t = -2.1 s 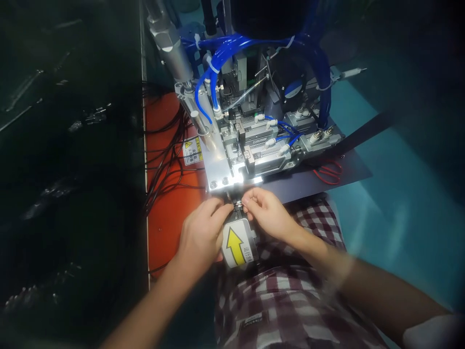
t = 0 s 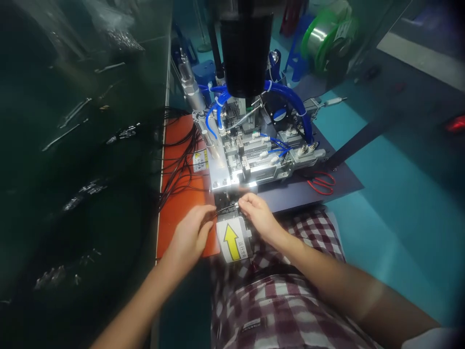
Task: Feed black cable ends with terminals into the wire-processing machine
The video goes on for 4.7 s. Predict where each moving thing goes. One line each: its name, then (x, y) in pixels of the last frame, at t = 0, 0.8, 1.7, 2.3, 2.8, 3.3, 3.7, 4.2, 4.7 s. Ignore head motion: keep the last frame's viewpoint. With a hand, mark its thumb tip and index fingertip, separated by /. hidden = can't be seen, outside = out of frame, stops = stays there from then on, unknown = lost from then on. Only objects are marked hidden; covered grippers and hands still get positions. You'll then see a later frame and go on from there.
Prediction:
black cable with terminal: (220, 209) (209, 215) (209, 219) (201, 191) (178, 201) stops
black cable with terminal: hidden hidden hidden hidden hidden (161, 261) (185, 268) (194, 270) (227, 232)
left hand: (209, 222)/(217, 214) (186, 229)/(204, 211) (191, 227)/(204, 214) (197, 197)/(195, 186) (151, 269)/(157, 262) (156, 261)/(175, 244) (165, 261)/(171, 244) (179, 283)/(189, 265) (225, 241)/(233, 235)
right hand: (239, 201)/(246, 210) (238, 202)/(247, 211) (276, 243)/(287, 248) (277, 250)/(289, 261) unknown

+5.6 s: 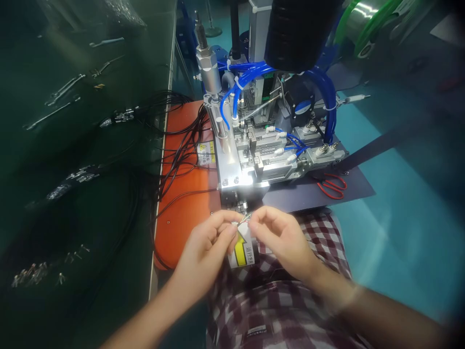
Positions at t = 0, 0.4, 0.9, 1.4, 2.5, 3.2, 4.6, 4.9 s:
black cable with terminal: (241, 222) (243, 223) (246, 224) (242, 225) (250, 237) (243, 217) stops
left hand: (238, 226)/(245, 226) (244, 227)/(244, 222) (246, 222)/(245, 226) (242, 222)/(240, 233) (252, 235)/(246, 243) (243, 214)/(241, 220) stops
right hand: (248, 222)/(253, 230) (250, 225)/(255, 233) (251, 232)/(255, 243) (249, 231)/(252, 241) (250, 227)/(254, 230) (244, 217)/(248, 220) (246, 219)/(251, 221) (246, 214)/(248, 219)

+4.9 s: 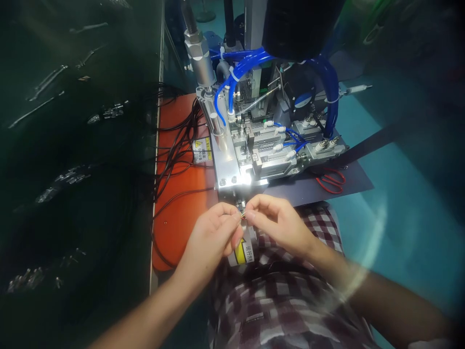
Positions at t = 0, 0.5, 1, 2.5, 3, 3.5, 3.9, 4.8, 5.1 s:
black cable with terminal: (241, 216) (242, 210) (243, 204) stops
left hand: (241, 214)/(239, 223) (237, 213)/(242, 213) (230, 214)/(241, 206) stops
right hand: (245, 215)/(247, 220) (248, 206)/(253, 213) (246, 200)/(252, 208) (247, 202)/(251, 206) (247, 201)/(251, 207) (249, 201)/(251, 206) (249, 201)/(251, 206) (248, 201)/(252, 208) (247, 200)/(252, 210)

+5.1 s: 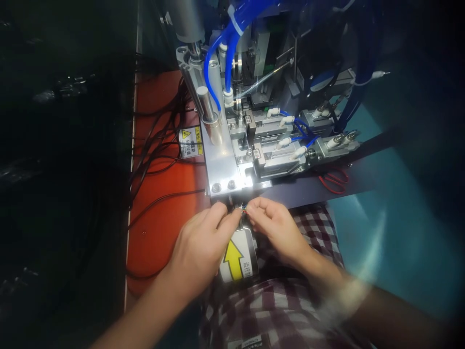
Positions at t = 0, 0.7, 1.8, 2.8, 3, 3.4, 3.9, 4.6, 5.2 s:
right hand: (246, 206)/(251, 218) (245, 210)/(251, 216) (249, 213)/(250, 214) (246, 209)/(253, 217) (247, 209)/(251, 215) (246, 206)/(250, 215) (247, 205)/(248, 210) (245, 205)/(253, 216) (244, 202)/(246, 208)

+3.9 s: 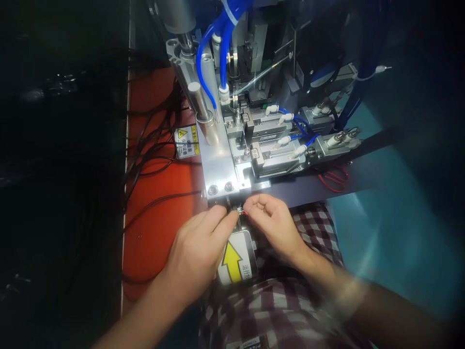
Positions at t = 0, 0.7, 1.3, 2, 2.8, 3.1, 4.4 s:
black cable with terminal: (240, 210) (240, 211) (239, 212) (237, 213) (238, 211) (237, 212) (207, 231)
left hand: (225, 225)/(237, 215) (224, 225)/(235, 215) (222, 228)/(237, 216) (219, 230)/(231, 216) (218, 230)/(232, 215) (213, 232)/(231, 216) (190, 246)/(198, 235)
right hand: (245, 207)/(247, 212) (244, 207)/(251, 218) (242, 204)/(245, 210) (247, 211)/(252, 220) (248, 209)/(251, 219) (241, 208)/(248, 214) (244, 211)/(250, 218)

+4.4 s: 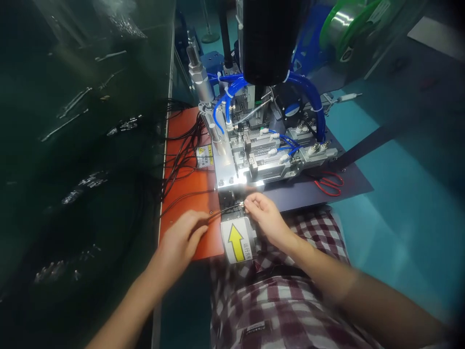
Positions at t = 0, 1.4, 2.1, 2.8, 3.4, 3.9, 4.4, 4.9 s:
black cable with terminal: (218, 214) (210, 211) (210, 213) (212, 213) (211, 212) (208, 186) (187, 189) (187, 189)
left hand: (206, 225)/(211, 219) (193, 230)/(205, 212) (192, 229)/(204, 211) (192, 228)/(200, 212) (193, 228)/(200, 212) (192, 197)/(201, 187) (140, 267)/(148, 255) (130, 273)/(149, 262)
right hand: (243, 200)/(249, 207) (282, 231)/(284, 240) (276, 235)/(283, 246) (246, 201)/(251, 210) (266, 201)/(264, 211) (285, 228)/(291, 241) unknown

